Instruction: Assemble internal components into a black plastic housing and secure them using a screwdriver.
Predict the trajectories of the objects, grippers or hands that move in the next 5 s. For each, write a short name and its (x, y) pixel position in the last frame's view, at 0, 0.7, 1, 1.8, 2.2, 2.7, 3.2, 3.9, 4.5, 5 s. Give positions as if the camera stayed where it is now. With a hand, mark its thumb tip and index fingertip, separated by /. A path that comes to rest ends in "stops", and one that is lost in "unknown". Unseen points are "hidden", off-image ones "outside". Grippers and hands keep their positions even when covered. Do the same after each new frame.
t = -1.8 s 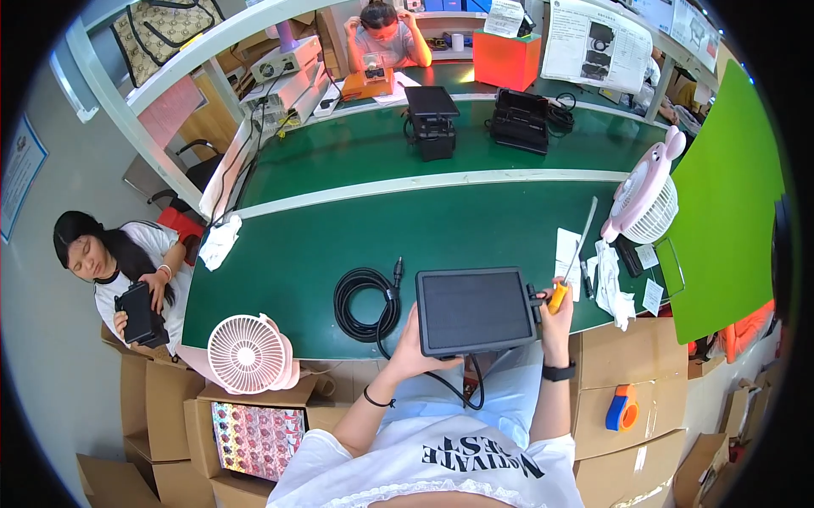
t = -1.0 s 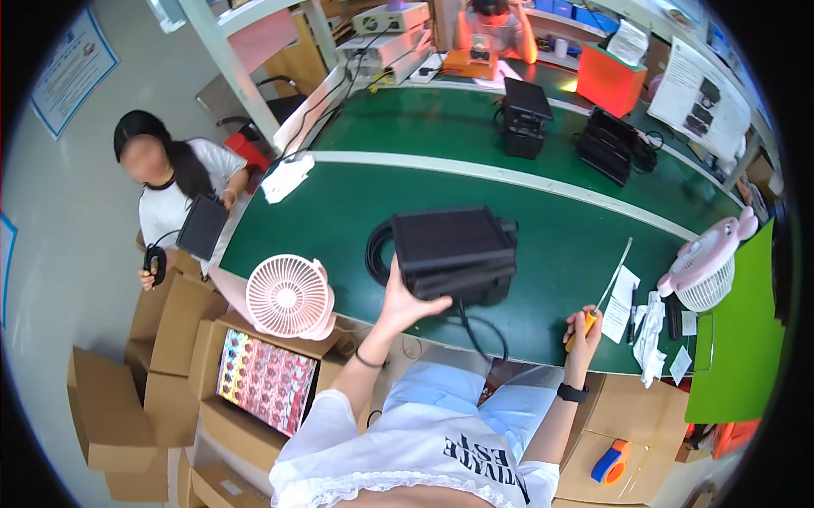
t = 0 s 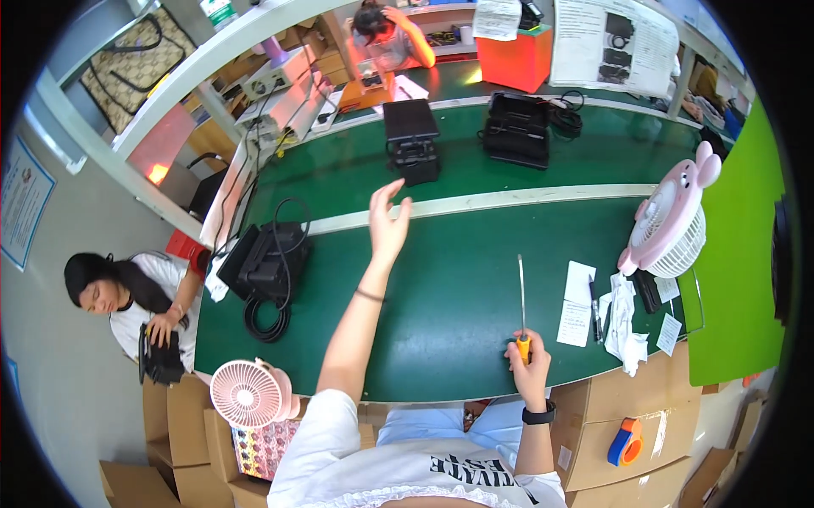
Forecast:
black plastic housing with solar panel: (412, 140) (398, 174) (439, 258) (479, 428) (467, 367) (473, 371) (471, 344) (474, 327) stops
yellow-handled screwdriver: (523, 321) (520, 313) (526, 312) (540, 308) (540, 278) (552, 288) (572, 328) (549, 332) (538, 327) (537, 328)
coiled black cable: hidden hidden hidden hidden hidden hidden (469, 372) (461, 340) (352, 357) (352, 357)
left hand: (402, 201)/(392, 182) (393, 183)/(388, 188) (467, 327)/(465, 322) (436, 385)/(465, 383) (432, 345)/(423, 303) (428, 391)/(438, 385) (424, 299)/(429, 265) (438, 364)/(422, 333) (407, 367)/(399, 347) (459, 386)/(469, 358)
right hand: (509, 344)/(516, 334) (508, 337)/(513, 326) (512, 336)/(517, 325) (525, 330)/(526, 318) (523, 299)/(523, 290) (533, 308)/(534, 299) (538, 351)/(552, 332) (509, 359)/(533, 337) (507, 355)/(525, 333) (506, 358)/(524, 338)

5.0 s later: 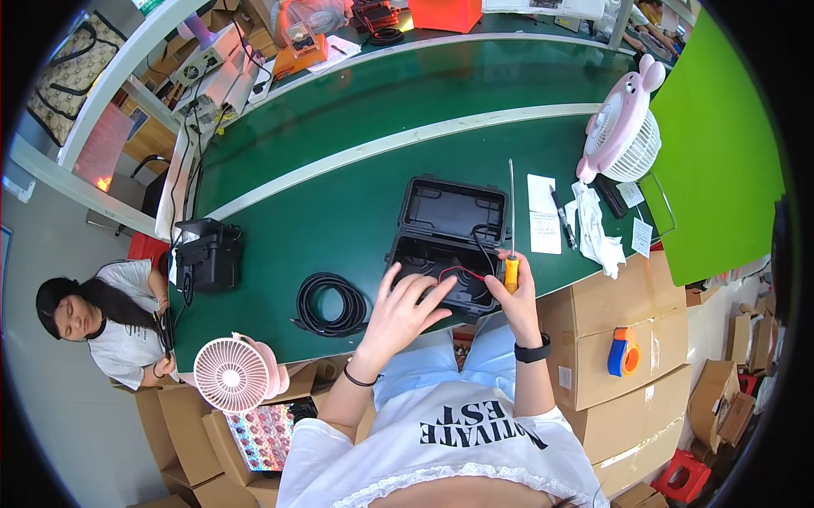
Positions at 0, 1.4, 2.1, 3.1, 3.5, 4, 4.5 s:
black plastic housing with solar panel: (448, 246) (445, 250) (446, 252) (434, 246) (439, 238) stops
yellow-handled screwdriver: (511, 241) (549, 212) (551, 213) (492, 267) (491, 250) (499, 252) (507, 252)
left hand: (445, 313)/(450, 279) (479, 325)/(495, 307) (418, 322)/(416, 302) (416, 285)/(381, 275) (417, 282)/(398, 259) (414, 265)/(400, 264) (415, 265)/(401, 266)
right hand: (487, 276)/(500, 253) (500, 245)/(523, 232) (501, 241)/(523, 230) (469, 301)/(498, 276) (473, 285)/(498, 264) (478, 276)/(502, 265) (481, 282)/(493, 270)

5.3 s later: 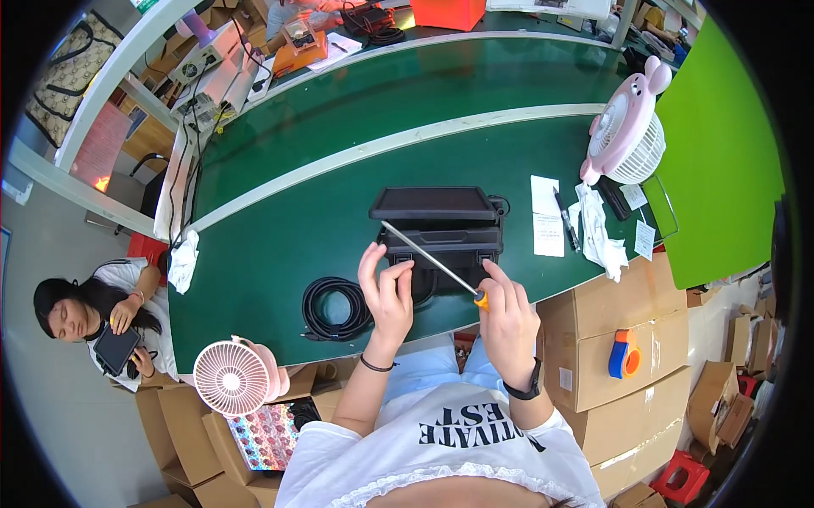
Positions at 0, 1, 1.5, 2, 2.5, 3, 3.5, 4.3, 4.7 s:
black plastic housing with solar panel: (439, 239) (439, 205) (436, 200) (433, 224) (419, 214) (416, 218) (412, 216) (404, 220) (401, 221)
yellow-handled screwdriver: (452, 276) (448, 221) (461, 268) (511, 259) (493, 274) (463, 273) (459, 276) (447, 282) (448, 280)
left hand: (408, 268)/(408, 264) (417, 246)/(401, 210) (421, 255)/(403, 224) (435, 261)/(416, 229) (427, 206)/(420, 186) (408, 201)/(409, 189) (403, 199)/(406, 191) unknown
right hand: (489, 299)/(487, 286) (476, 247)/(480, 232) (475, 244)/(484, 248) (504, 283)/(518, 273) (505, 303)/(511, 286) (482, 305)/(487, 289) (474, 312)/(474, 293) (466, 319)/(469, 296) (467, 314)/(468, 289)

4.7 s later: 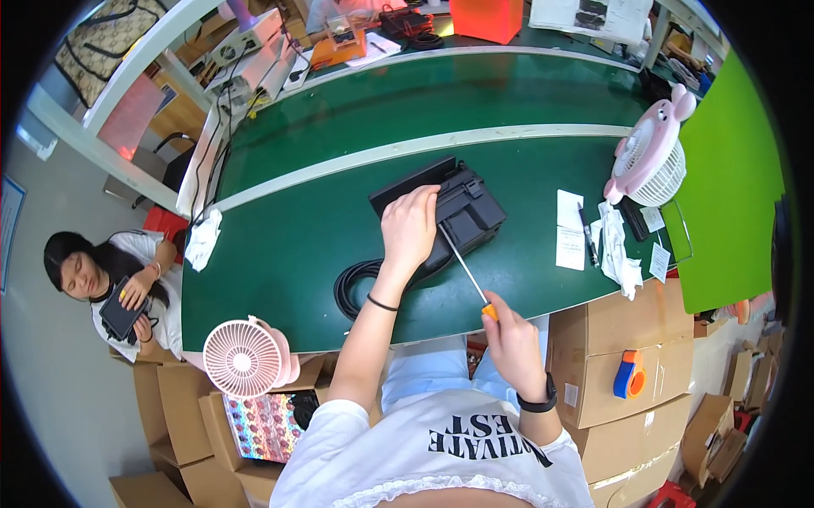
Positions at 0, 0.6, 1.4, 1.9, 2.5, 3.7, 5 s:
black plastic housing with solar panel: (443, 213) (458, 237) (465, 270) (464, 271) (408, 268) (269, 211) (269, 211)
yellow-handled screwdriver: (472, 281) (565, 246) (559, 233) (563, 233) (523, 228) (496, 228) (504, 233)
coiled black cable: (360, 288) (360, 288) (360, 288) (360, 288) (339, 299) (293, 289) (293, 289)
left hand: (433, 195)/(435, 190) (443, 234)/(450, 219) (464, 318)/(485, 308) (438, 317)/(382, 280) (428, 313)/(370, 287) outside outside
right hand: (488, 316)/(491, 292) (539, 276)/(547, 264) (526, 258)/(537, 245) (527, 260)/(541, 248) (517, 256)/(526, 235) (500, 258)/(497, 246) (505, 256)/(503, 247)

